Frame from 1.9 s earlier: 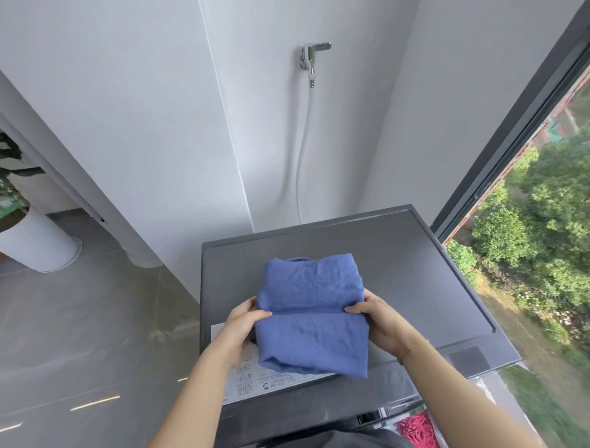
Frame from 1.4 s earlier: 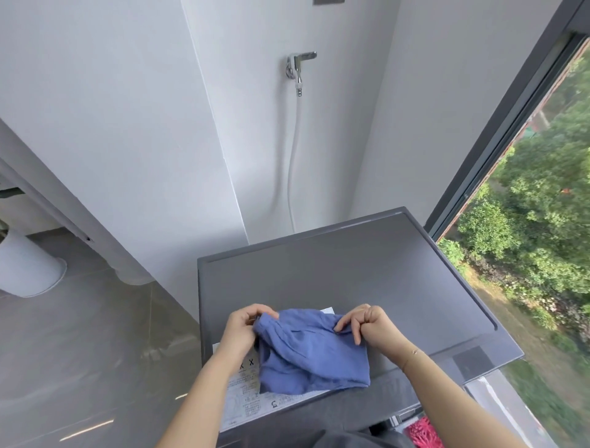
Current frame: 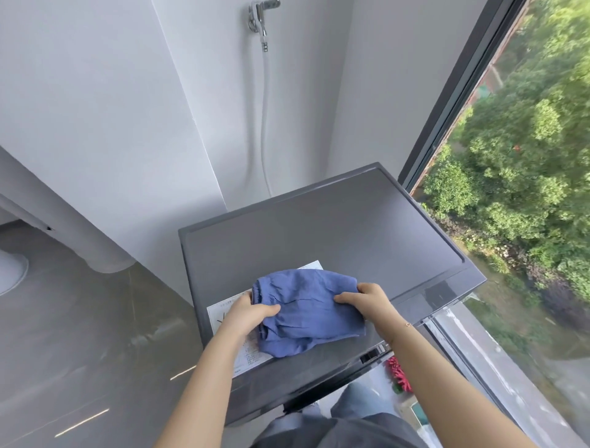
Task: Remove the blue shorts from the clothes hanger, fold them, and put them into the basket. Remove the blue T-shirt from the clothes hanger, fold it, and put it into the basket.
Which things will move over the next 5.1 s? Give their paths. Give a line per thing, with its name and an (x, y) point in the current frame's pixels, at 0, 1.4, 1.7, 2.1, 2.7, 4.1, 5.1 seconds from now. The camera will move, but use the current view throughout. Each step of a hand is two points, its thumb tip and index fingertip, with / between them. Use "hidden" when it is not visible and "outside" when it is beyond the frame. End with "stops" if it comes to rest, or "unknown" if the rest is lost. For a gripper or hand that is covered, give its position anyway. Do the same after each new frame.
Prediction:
folded blue shorts: (309, 311) outside outside outside outside stops
left hand: (282, 308)/(273, 300) outside outside outside outside unknown
right hand: (334, 299)/(344, 305) outside outside outside outside unknown

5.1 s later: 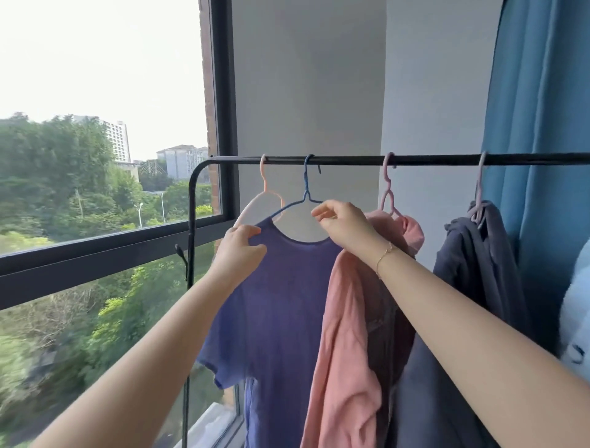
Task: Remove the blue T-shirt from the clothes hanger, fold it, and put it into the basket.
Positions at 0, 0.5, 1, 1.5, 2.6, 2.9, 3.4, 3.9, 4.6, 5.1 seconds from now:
blue T-shirt with leaf print: (286, 319) (270, 311) (272, 310) (266, 332) (275, 366) (271, 388) outside outside hidden hidden
blue wire hanger: (307, 205) (315, 204) (324, 206) (324, 208) (308, 210) (322, 230) (322, 230) (322, 230) hidden hidden
left hand: (258, 244)/(259, 224) (257, 232)/(257, 235) (265, 232)/(271, 237) (225, 273)/(234, 280) (253, 290)/(260, 295) (251, 324)/(259, 329) (237, 341)/(233, 355) outside unknown
right hand: (325, 220)/(312, 217) (299, 215)/(282, 209) (301, 212)/(293, 209) (299, 212)/(291, 208) (303, 239)/(311, 219) (295, 293)/(298, 273) (258, 372)/(241, 381) outside unknown

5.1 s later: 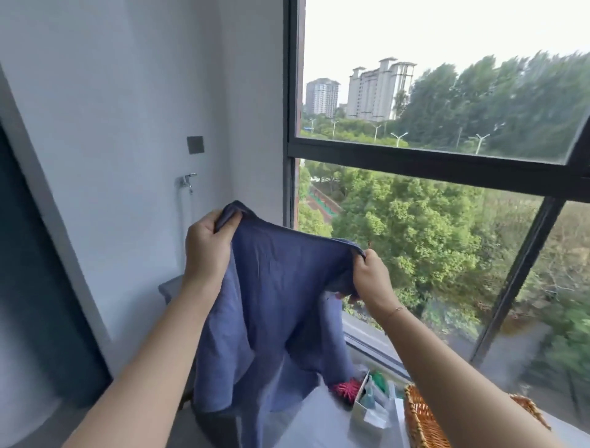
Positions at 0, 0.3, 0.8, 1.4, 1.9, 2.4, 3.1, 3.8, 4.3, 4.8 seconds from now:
blue T-shirt with leaf print: (272, 319) (248, 302) (293, 260) (256, 241) (255, 283) (252, 283) (236, 267) (260, 273) (262, 270) (259, 266)
left hand: (238, 209)/(238, 227) (228, 216)/(212, 237) (260, 218)/(253, 229) (209, 234)/(206, 244) (216, 284)/(210, 280) (237, 283)/(222, 273) (224, 272)/(212, 272) (240, 288)/(229, 284) (222, 273)/(210, 266) (242, 304)/(252, 299)
right hand: (359, 252)/(356, 264) (339, 235)/(332, 232) (320, 218)/(317, 219) (239, 204)/(240, 207) (259, 288)/(261, 275) (259, 273)/(264, 265) (238, 258)/(234, 253) (272, 278)/(270, 268) (273, 276)/(267, 273) (267, 280)/(263, 284)

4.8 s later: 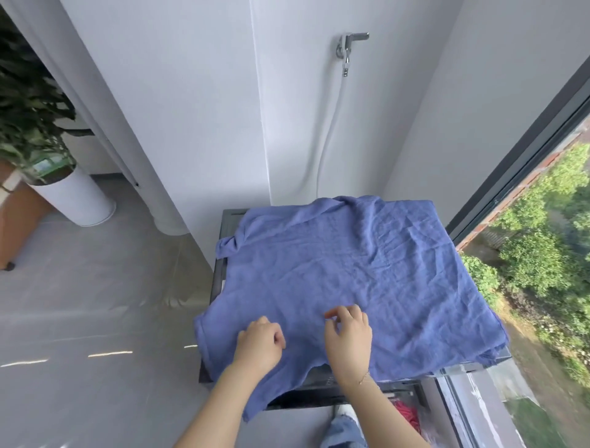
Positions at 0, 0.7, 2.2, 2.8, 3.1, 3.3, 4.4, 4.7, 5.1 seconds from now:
blue T-shirt with leaf print: (341, 286) (332, 300) (341, 266) (348, 258) (343, 252) (345, 254) (355, 257) (351, 257) (344, 256)
left hand: (268, 334)/(283, 343) (231, 382)/(247, 367) (367, 287)/(369, 279) (359, 266)/(351, 257) (377, 275)/(366, 270) (365, 276)/(357, 277) (355, 271)/(348, 265) (335, 256)/(325, 264) (300, 293)/(299, 265)
right hand: (334, 324)/(325, 321) (354, 391)/(345, 349) (455, 351)/(455, 339) (472, 246)/(473, 237) (453, 274)/(463, 273) (464, 284)/(469, 288) (456, 248)/(458, 252) (440, 233)/(440, 236) (402, 253)/(406, 238)

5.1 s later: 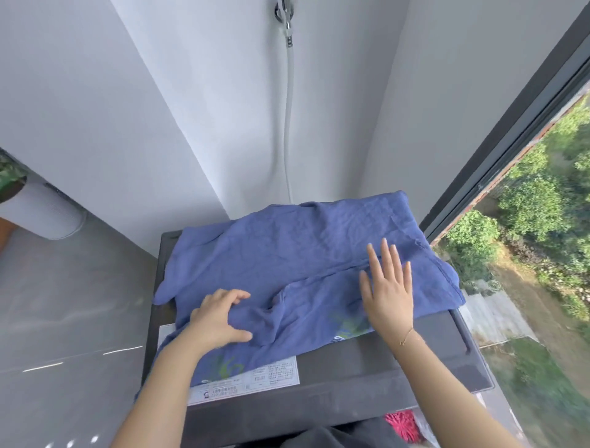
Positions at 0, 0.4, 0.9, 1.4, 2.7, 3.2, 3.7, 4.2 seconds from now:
blue T-shirt with leaf print: (300, 282) (290, 287) (280, 290) (285, 286) (291, 295) (292, 287) (294, 309) (306, 321)
left hand: (249, 333)/(249, 297) (197, 314)/(185, 309) (184, 309)/(183, 316) (209, 327)/(212, 310) (206, 208)/(210, 210) (218, 219)/(227, 204) (184, 275)/(204, 252) (218, 298)/(204, 282)
right hand: (366, 272)/(373, 250) (339, 288)/(340, 281) (261, 295)/(265, 303) (293, 301)/(301, 284) (339, 224)/(325, 219) (332, 222)/(327, 218) (367, 262)/(357, 256) (272, 280)/(278, 273)

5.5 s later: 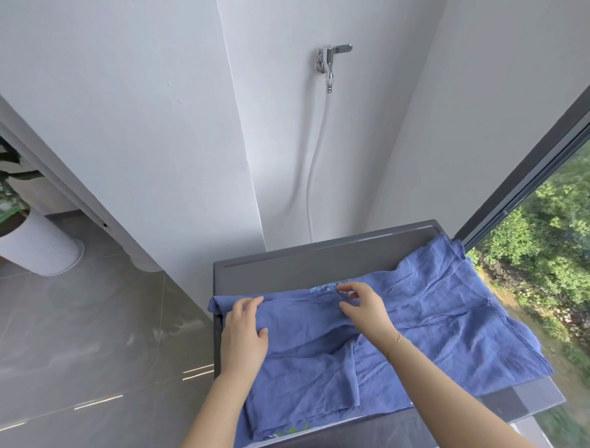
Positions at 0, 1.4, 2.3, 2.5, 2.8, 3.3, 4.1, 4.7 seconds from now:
blue T-shirt with leaf print: (378, 342) (378, 340) (378, 343) (376, 342) (376, 345) (381, 336) (420, 347) (409, 358)
left hand: (263, 327)/(261, 297) (355, 344)/(366, 315) (338, 327)/(347, 335) (363, 317)/(361, 310) (356, 323)/(354, 299) (461, 317)/(453, 295) (493, 313)/(489, 310) (361, 275)/(379, 278)
right hand: (347, 304)/(337, 290) (486, 315)/(475, 325) (477, 323)/(491, 347) (433, 301)/(425, 301) (441, 294)/(451, 274) (516, 310)/(502, 331) (554, 307)/(546, 315) (441, 285)/(430, 281)

